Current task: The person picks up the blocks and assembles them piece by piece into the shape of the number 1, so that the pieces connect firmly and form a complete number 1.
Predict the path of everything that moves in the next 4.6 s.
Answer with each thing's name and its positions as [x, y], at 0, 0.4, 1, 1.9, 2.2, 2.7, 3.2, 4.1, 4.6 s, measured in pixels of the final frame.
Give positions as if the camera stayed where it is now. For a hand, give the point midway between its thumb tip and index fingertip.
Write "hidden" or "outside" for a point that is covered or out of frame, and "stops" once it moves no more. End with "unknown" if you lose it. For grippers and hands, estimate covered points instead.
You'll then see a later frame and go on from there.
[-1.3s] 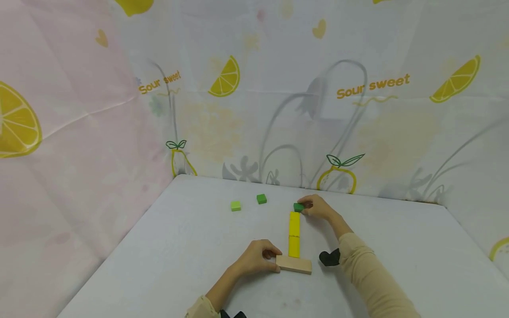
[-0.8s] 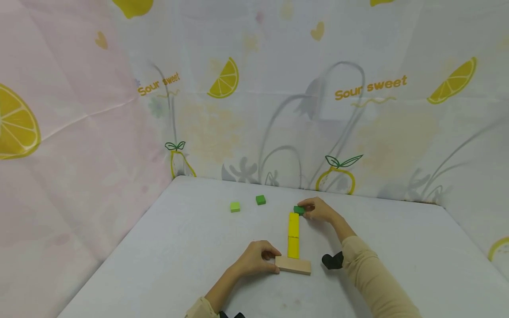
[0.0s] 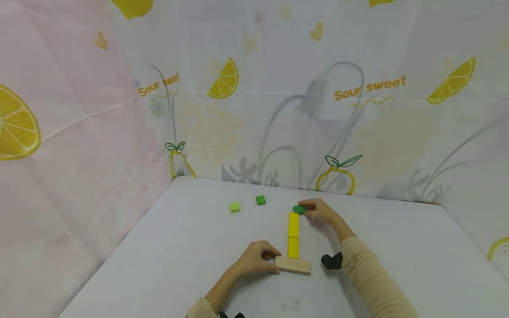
left hand: [276, 265] [276, 265] [276, 265] [276, 264] [276, 261] [265, 242] [255, 218] [253, 199] [255, 195]

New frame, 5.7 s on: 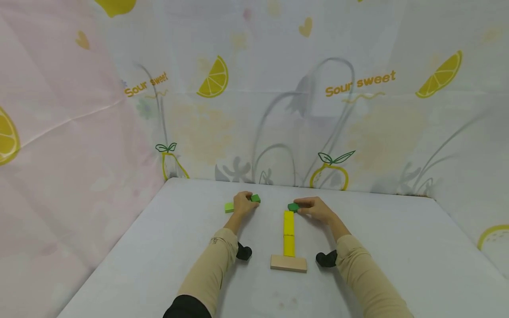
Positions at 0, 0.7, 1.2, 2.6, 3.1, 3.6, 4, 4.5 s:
medium green block: [255, 199] [262, 198] [271, 199] [280, 203] [281, 204] stops
left hand: [252, 199] [259, 199] [266, 201] [276, 205] [276, 205] stops

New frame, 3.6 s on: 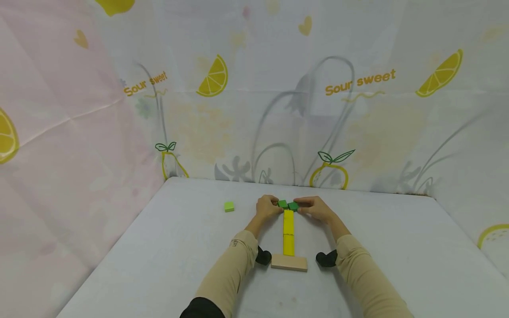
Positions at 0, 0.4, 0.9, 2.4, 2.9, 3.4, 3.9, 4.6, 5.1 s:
left hand: [276, 205] [276, 207] [278, 208] [278, 209] [278, 208] [277, 209] [276, 209] [269, 209] [261, 209]

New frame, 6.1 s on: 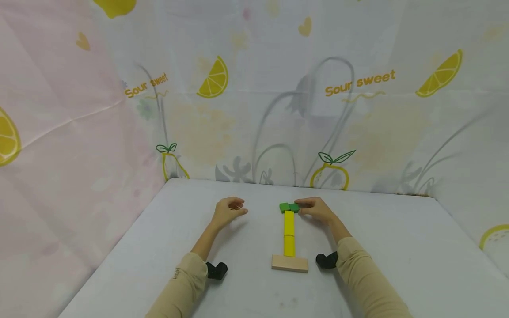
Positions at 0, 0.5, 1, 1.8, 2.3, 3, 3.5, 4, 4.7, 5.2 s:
light green block: [229, 207] [229, 207] [229, 207] [229, 207] [229, 207] [230, 208] [231, 205] [237, 205] [247, 205] [253, 204]
left hand: [240, 207] [230, 205] [224, 207] [220, 210] [222, 209] [223, 211] [225, 208] [231, 208] [241, 207] [247, 207]

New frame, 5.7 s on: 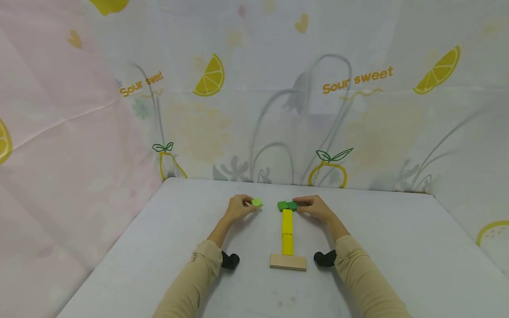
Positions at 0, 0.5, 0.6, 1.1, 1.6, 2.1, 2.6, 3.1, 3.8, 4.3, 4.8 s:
light green block: [257, 202] [263, 202] [264, 202] [267, 201] [271, 202] [273, 203] stops
left hand: [251, 205] [257, 205] [258, 205] [262, 204] [266, 204] [267, 207] stops

